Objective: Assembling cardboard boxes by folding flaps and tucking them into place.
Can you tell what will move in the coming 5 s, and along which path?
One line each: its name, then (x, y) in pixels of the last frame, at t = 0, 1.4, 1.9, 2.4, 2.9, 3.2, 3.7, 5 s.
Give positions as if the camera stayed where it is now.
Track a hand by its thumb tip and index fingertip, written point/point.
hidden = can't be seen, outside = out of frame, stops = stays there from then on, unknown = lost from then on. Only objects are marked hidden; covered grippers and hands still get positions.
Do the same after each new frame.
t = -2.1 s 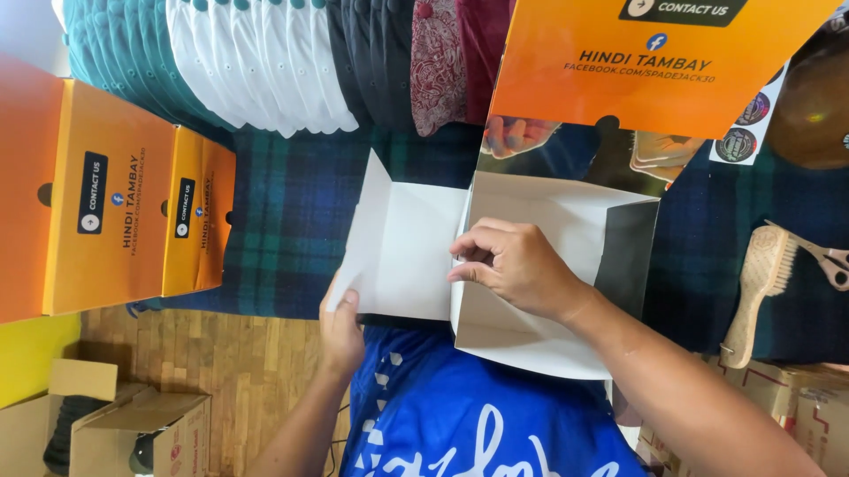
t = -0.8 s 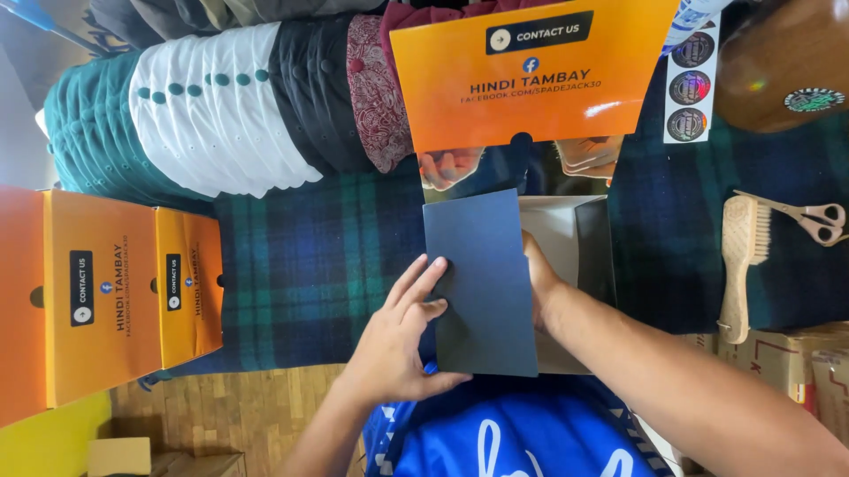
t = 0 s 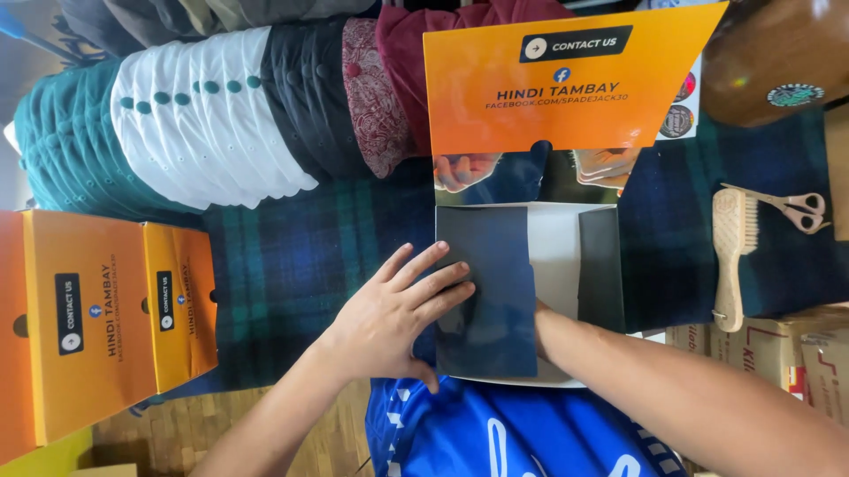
orange and black printed cardboard box: (528, 238) (525, 251) (503, 247) (488, 260) (495, 254) (497, 247) (511, 237) (491, 209)
left hand: (442, 390)/(474, 285) (477, 362)/(458, 377) (484, 454)/(453, 400) (450, 342)/(443, 305) (443, 334)/(449, 291) (521, 343)/(556, 264) (427, 215)/(398, 190) (568, 300)/(559, 232)
right hand: (484, 225)/(495, 244) (516, 404)/(513, 406) (534, 396)/(554, 369) (604, 358)/(596, 301) (610, 350)/(593, 281) (582, 321)/(599, 253) (590, 321)/(604, 242) (569, 284)/(578, 200)

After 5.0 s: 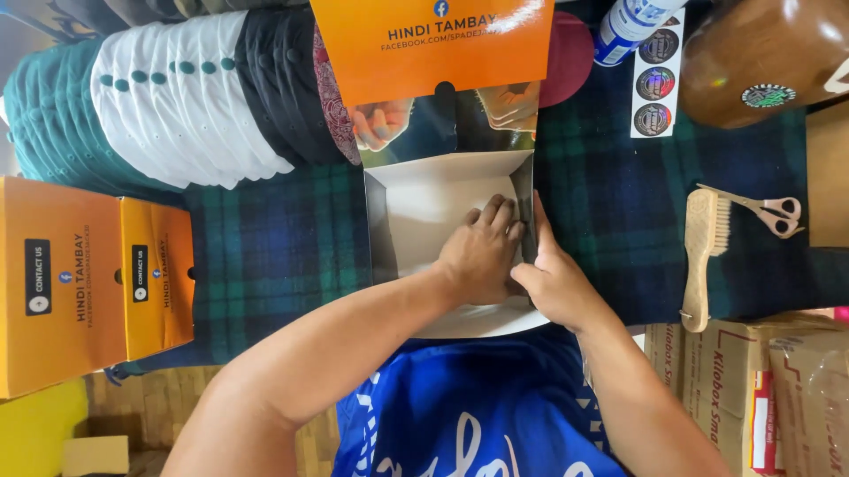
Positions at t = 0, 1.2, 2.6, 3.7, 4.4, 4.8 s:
orange and black printed cardboard box: (451, 199) (455, 200) (458, 210) (458, 207) (456, 183) (444, 168)
left hand: (525, 292)/(520, 225) (400, 232)/(402, 228) (395, 321)/(383, 324) (379, 250)/(335, 176) (375, 239)/(359, 171) (395, 216)/(316, 137)
right hand: (517, 275)/(533, 193) (536, 257)/(547, 179) (502, 266)/(511, 262) (541, 285)/(537, 274) (531, 257)/(532, 258) (509, 277)/(521, 227)

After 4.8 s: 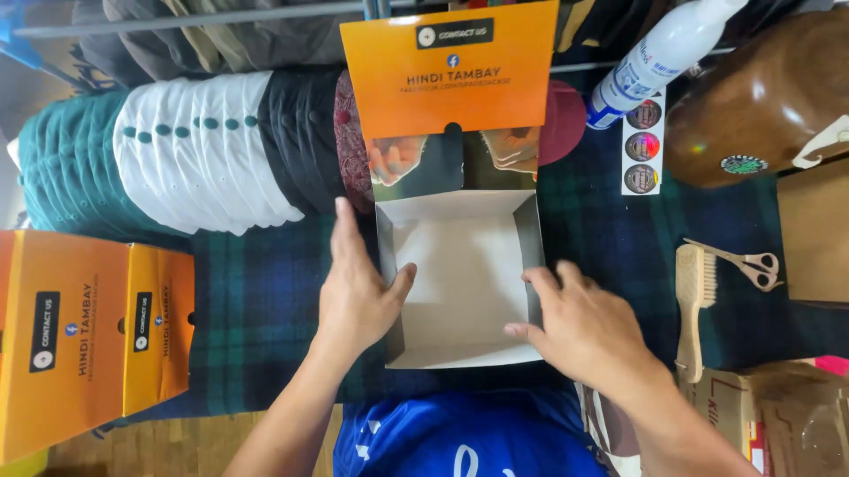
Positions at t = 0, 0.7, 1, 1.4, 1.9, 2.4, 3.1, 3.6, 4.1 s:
orange and black printed cardboard box: (458, 225) (464, 221) (473, 230) (482, 241) (474, 244) (469, 222) (467, 229) (469, 219) (481, 248)
wooden hand brush: (691, 305) (691, 305) (691, 305) (691, 305) (538, 234) (633, 145) (668, 243) (651, 267) (651, 267)
left hand: (411, 270)/(338, 194) (392, 135)/(414, 19) (339, 60)/outside (345, 149)/(371, 162) (379, 130)/(383, 102) (357, 111)/(355, 83) (376, 114)/(361, 87) (335, 69)/(318, 72) (403, 224)/(353, 126)
right hand: (519, 331)/(530, 281) (503, 194)/(524, 148) (493, 187)/(537, 148) (648, 263)/(703, 244) (537, 264)/(518, 232) (602, 162)/(642, 151) (659, 273)/(659, 239) (502, 99)/(655, 32) (542, 173)/(582, 76)

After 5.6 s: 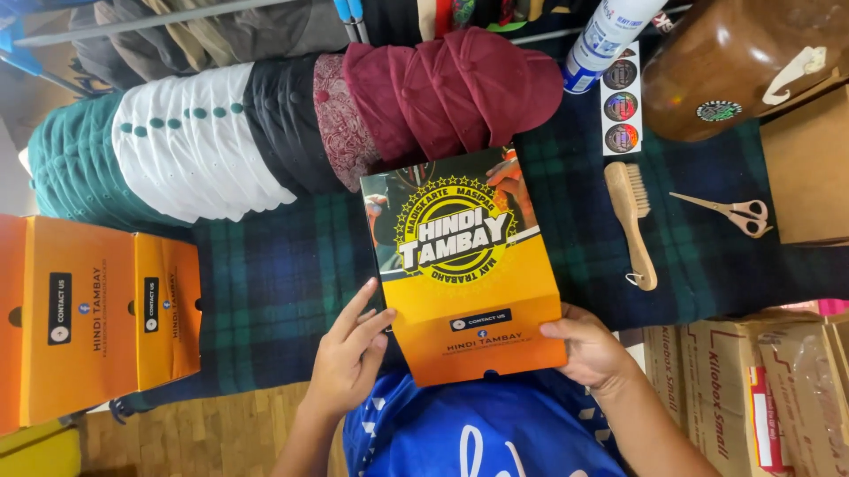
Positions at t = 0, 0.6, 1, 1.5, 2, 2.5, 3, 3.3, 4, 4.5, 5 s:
orange and black printed cardboard box: (459, 265) (448, 267) (439, 268) (453, 263) (465, 261) (465, 256) (465, 257) (471, 264) (431, 257) stops
left hand: (380, 336)/(394, 315) (396, 341)/(431, 321) (375, 346)/(411, 324) (398, 351)/(400, 319) (397, 356)/(406, 328) (396, 355)/(401, 323) (397, 353)/(396, 321) (394, 351)/(400, 322) (407, 317)/(368, 261) (398, 317)/(361, 263) (397, 318)/(361, 261)
right hand: (543, 329)/(519, 307) (528, 338)/(507, 304) (514, 331)/(520, 293) (541, 320)/(537, 289) (557, 312)/(546, 290) (558, 305)/(538, 278) (550, 310)/(533, 282) (568, 320)/(559, 294) (524, 320)/(520, 282) stops

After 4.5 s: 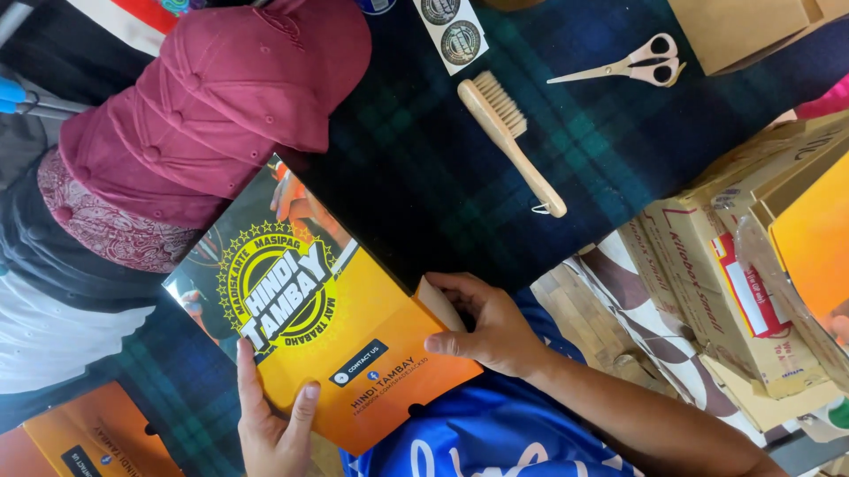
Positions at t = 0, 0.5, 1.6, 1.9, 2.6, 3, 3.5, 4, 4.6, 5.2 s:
orange and black printed cardboard box: (308, 302) (305, 303) (228, 293) (190, 322) (342, 276) (339, 325) (133, 430) (139, 425) (117, 445) outside
left hand: (309, 385)/(249, 344) (308, 387)/(247, 343) (162, 377)/(136, 320) (171, 392)/outside (330, 406)/(288, 398) outside (261, 436)/(204, 461) outside outside outside
right hand: (432, 339)/(426, 282) (427, 334)/(426, 281) (290, 248)/(307, 193) (292, 265)/(263, 137) (446, 307)/(441, 257) (449, 284)/(436, 256) (226, 380)/(177, 334) (319, 363)/(295, 340) stops

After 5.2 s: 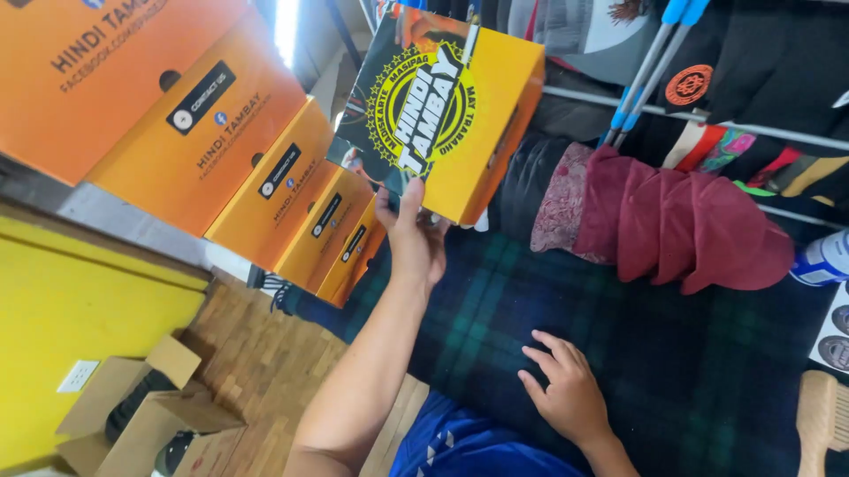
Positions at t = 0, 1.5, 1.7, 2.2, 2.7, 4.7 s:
orange and black printed cardboard box: (438, 117) (413, 93) (416, 104) (410, 108) (410, 108) hidden
left hand: (416, 184)/(395, 184) (380, 128)/(368, 164) (385, 137)/(378, 170) (380, 148)/(377, 168) (386, 153)/(376, 172) unknown
right hand: (522, 372)/(524, 348) (525, 371)/(525, 350) (525, 370)/(524, 350) (525, 366)/(524, 348) (526, 364)/(526, 347) (641, 396)/(655, 378)

